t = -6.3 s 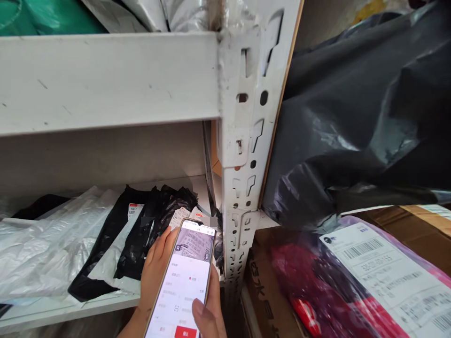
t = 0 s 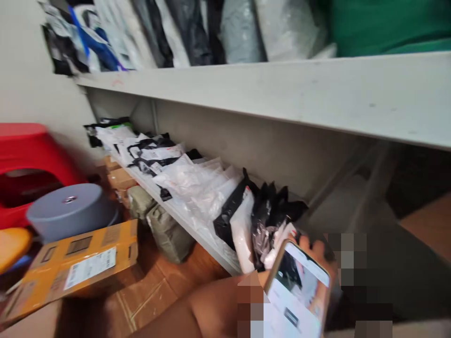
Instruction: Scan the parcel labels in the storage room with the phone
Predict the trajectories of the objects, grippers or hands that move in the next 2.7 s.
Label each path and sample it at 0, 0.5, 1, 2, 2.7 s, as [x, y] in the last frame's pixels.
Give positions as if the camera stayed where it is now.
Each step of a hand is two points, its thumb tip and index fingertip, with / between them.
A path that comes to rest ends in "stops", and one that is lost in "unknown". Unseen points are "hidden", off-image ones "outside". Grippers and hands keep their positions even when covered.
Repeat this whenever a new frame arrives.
smartphone: [295, 296] [256, 302] [220, 308] [179, 301] [182, 299]

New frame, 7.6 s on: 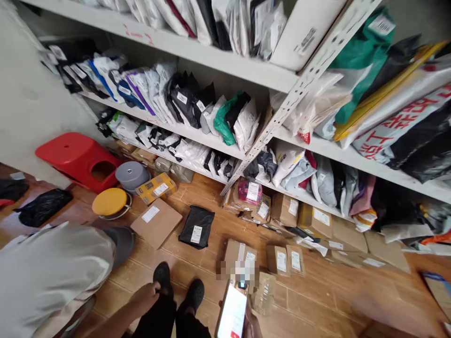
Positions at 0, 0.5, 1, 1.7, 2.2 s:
smartphone: [233, 308] [205, 253] [196, 249] stops
left hand: [161, 286]/[165, 285] [181, 252]/[184, 242] [185, 242]/[187, 237] stops
right hand: [247, 305]/[228, 295] [208, 255]/[205, 248] [201, 257]/[195, 247] [197, 252]/[197, 244] [197, 252]/[196, 244]

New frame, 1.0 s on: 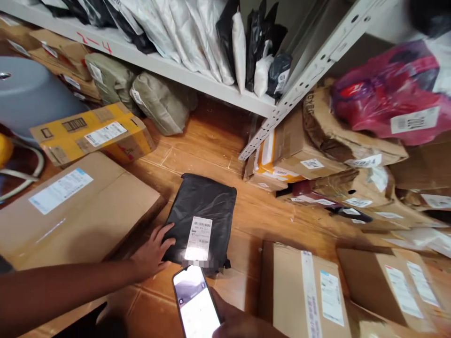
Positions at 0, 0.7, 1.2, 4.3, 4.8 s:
smartphone: [196, 303] [196, 297] [195, 301] [66, 229] [62, 234]
right hand: outside/[191, 288] [199, 332]/[197, 277] outside/[195, 279] [66, 218]/[92, 206] [45, 262]/[80, 215]

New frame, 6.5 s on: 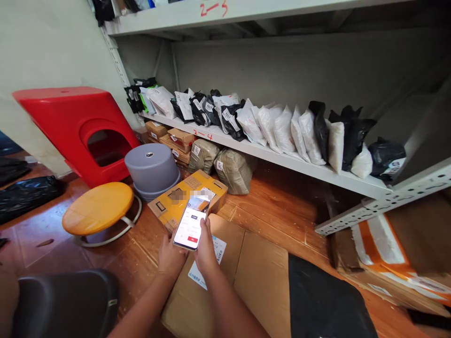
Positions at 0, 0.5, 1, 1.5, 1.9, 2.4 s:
smartphone: [192, 222] [194, 215] [194, 214] [202, 228] [237, 263] [280, 305]
left hand: [181, 245]/[183, 228] [188, 240]/[184, 243] [187, 240]/[185, 234] [182, 245]/[184, 230] [189, 238]/[183, 226] [239, 290]/[233, 285]
right hand: [200, 217]/[200, 212] [204, 208]/[201, 204] [205, 208]/[201, 204] [199, 251]/[211, 215] [234, 282]/[246, 243] [286, 328]/[287, 284]

